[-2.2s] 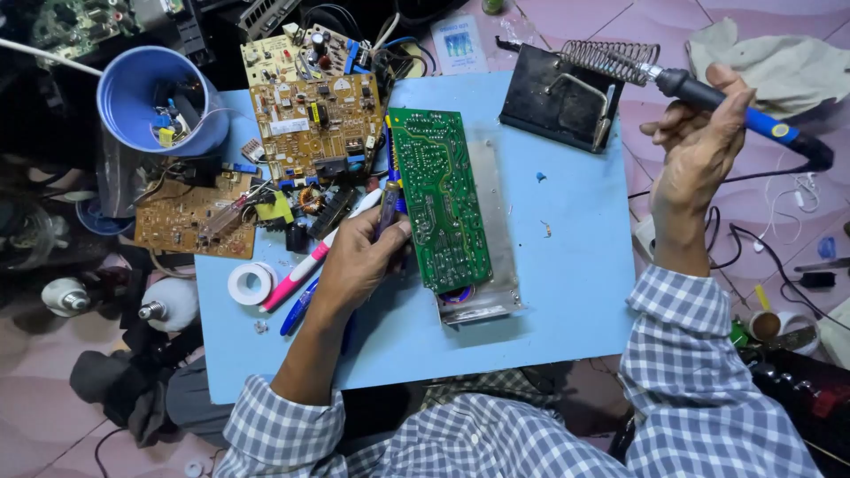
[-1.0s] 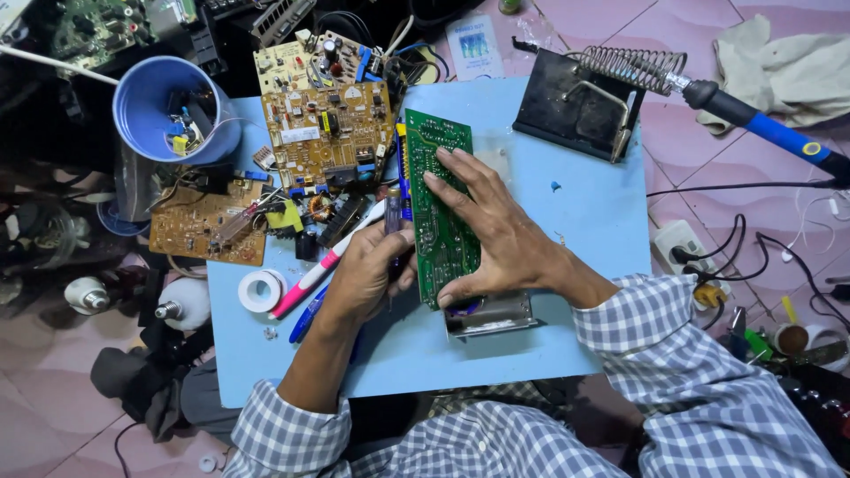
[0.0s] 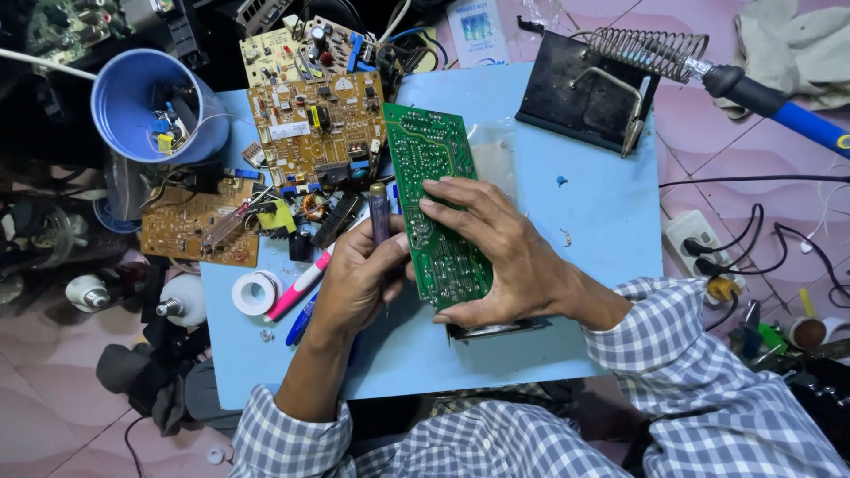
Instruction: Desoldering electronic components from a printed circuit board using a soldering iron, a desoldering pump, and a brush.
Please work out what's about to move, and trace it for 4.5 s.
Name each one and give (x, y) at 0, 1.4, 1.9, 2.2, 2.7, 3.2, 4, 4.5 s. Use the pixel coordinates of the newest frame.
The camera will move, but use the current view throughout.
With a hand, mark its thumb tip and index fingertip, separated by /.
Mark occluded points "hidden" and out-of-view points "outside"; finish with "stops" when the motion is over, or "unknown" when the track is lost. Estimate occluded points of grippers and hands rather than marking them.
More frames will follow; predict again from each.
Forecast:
green printed circuit board: (440, 207) (414, 191) (431, 199) stops
translucent tester screwdriver: (382, 242) (358, 222) (368, 231) (365, 240) (370, 237) stops
left hand: (410, 240)/(416, 233) (369, 206)/(381, 204) (389, 218)/(394, 217) (395, 222)/(399, 218) (400, 222)/(403, 219) (402, 223)/(405, 220) (407, 230)/(410, 220) (408, 230)/(412, 224)
right hand: (432, 326)/(418, 202) (398, 213)/(383, 190) (405, 207)/(395, 197) (416, 203)/(403, 193) (414, 221)/(405, 206) (416, 224)/(408, 214) (412, 220)/(406, 217) (418, 210)/(407, 210)

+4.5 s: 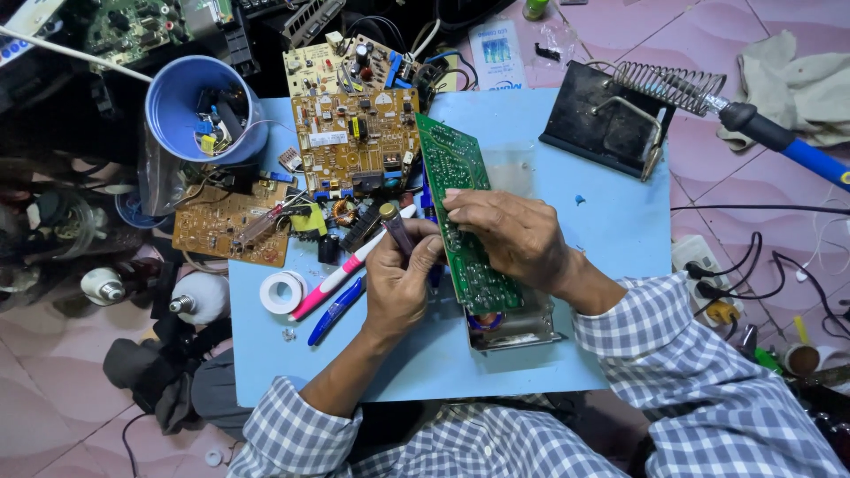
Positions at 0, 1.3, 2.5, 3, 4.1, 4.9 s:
green printed circuit board: (467, 215) (456, 212) (456, 213) (460, 213) (464, 212) (448, 208)
translucent tester screwdriver: (406, 247) (398, 248) (400, 242) (397, 244) (380, 268) (376, 264)
left hand: (439, 238)/(442, 232) (420, 238)/(426, 228) (419, 229)/(426, 237) (423, 232)/(431, 227) (405, 240)/(416, 249) (409, 229)/(416, 225)
right hand: (456, 219)/(445, 218) (463, 308)/(440, 219) (463, 310)/(440, 220) (474, 314)/(443, 225) (477, 315)/(444, 227) (472, 210)/(490, 138)

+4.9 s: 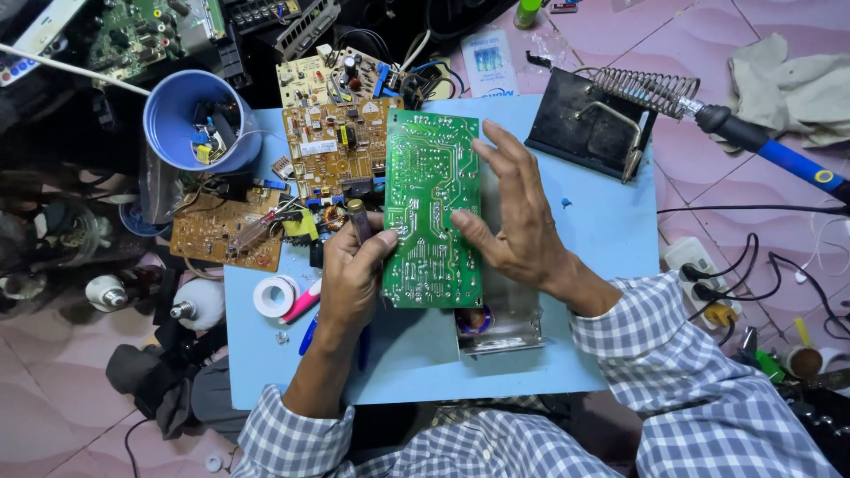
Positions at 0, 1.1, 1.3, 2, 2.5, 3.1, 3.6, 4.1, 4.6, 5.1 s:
translucent tester screwdriver: (364, 266) (411, 275) stops
pink and white toothbrush: (311, 295) (311, 295) (340, 265) (336, 255) (405, 296) (421, 289) (392, 249) (386, 225) (409, 227) (433, 253)
left hand: (396, 231)/(404, 227) (418, 279)/(406, 253) (362, 292)/(362, 280) (324, 285)/(320, 270) (376, 323)/(393, 284) (394, 315)/(413, 288) (376, 280)/(382, 250) (370, 261)/(377, 225) (389, 257)/(395, 226) (404, 280)/(420, 253)
right hand: (455, 211)/(471, 141) (459, 207)/(479, 138) (459, 204)/(481, 139) (461, 198)/(482, 138) (461, 192)/(474, 139) (462, 194)/(474, 143) (474, 181)/(473, 146) (480, 176)/(469, 146) (489, 175)/(473, 149) (482, 179)/(472, 150)

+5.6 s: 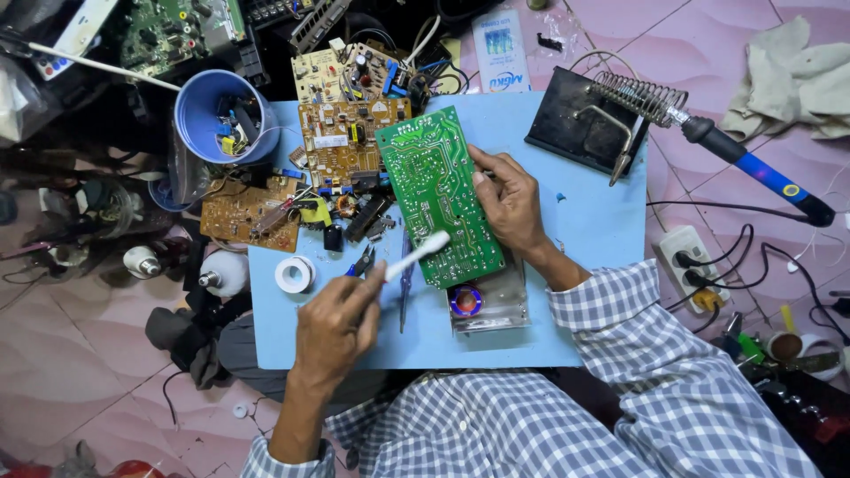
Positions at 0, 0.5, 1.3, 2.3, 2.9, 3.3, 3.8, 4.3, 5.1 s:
pink and white toothbrush: (392, 272) (374, 226) (416, 281) (372, 236) (370, 240) (370, 238) (362, 250) stops
left hand: (370, 296)/(383, 272) (362, 252)/(366, 224) (404, 295)/(415, 280) (381, 251)/(370, 228) (394, 235)/(388, 222) (399, 235)/(389, 215) (425, 221)/(421, 201) (415, 225)/(425, 205) (435, 222)/(444, 220)
right hand: (479, 175)/(471, 147) (478, 174)/(472, 146) (478, 175)/(470, 146) (484, 177)/(471, 138) (487, 173)/(476, 138) (489, 170)/(477, 135) (492, 167)/(482, 134) (469, 175)/(475, 134) (461, 186)/(469, 140)

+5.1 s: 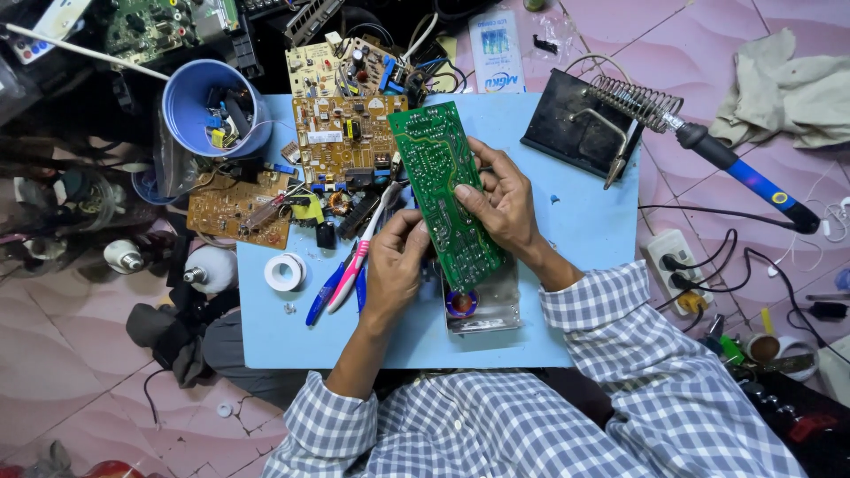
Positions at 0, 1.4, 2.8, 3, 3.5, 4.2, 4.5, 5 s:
green printed circuit board: (448, 195) (439, 177) (439, 175) (439, 175) (441, 180) (441, 170) stops
left hand: (435, 222)/(444, 220) (426, 232)/(429, 228) (415, 225)/(422, 211) (416, 225)/(422, 214) (421, 221)/(431, 206) (421, 225)/(424, 218) stops
right hand: (461, 187)/(470, 140) (452, 250)/(453, 148) (473, 184)/(482, 131) (474, 184)/(481, 132) (471, 185)/(475, 135) (445, 212)/(494, 130) (450, 208)/(492, 130) (457, 201)/(488, 133)

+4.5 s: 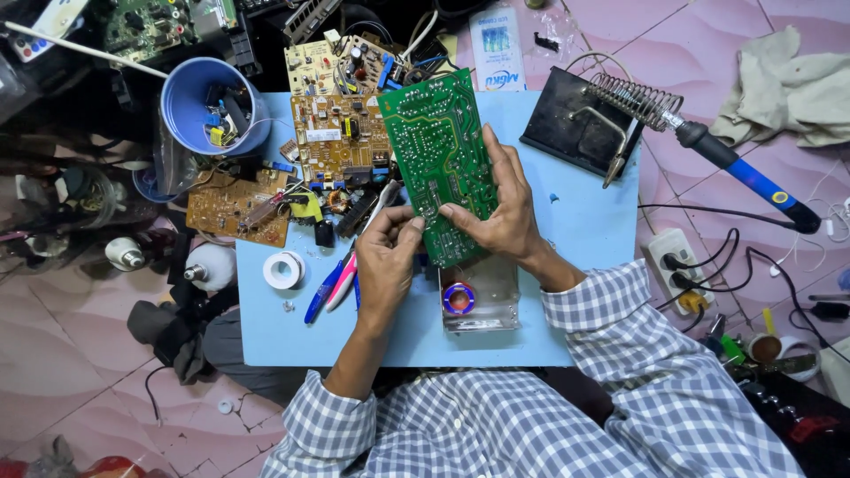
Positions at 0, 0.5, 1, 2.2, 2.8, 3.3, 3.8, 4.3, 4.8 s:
green printed circuit board: (438, 169) (441, 172) (468, 163) (478, 162) (480, 164) (446, 178) (436, 183) (434, 177) (438, 171)
left hand: (420, 222)/(420, 213) (422, 219)/(425, 212) (491, 257)/(495, 202) (506, 268)/(518, 230) (496, 259)/(507, 233) (449, 243)/(457, 242) (424, 243)/(436, 238) (413, 238)/(425, 229) (415, 231)/(426, 225)
right hand: (448, 207)/(491, 129) (455, 200)/(487, 131) (508, 188)/(431, 199) (520, 181)/(433, 167) (517, 196)/(444, 153) (448, 211)/(470, 134) (442, 217)/(474, 141) (441, 220)/(485, 136) (436, 217)/(485, 132)

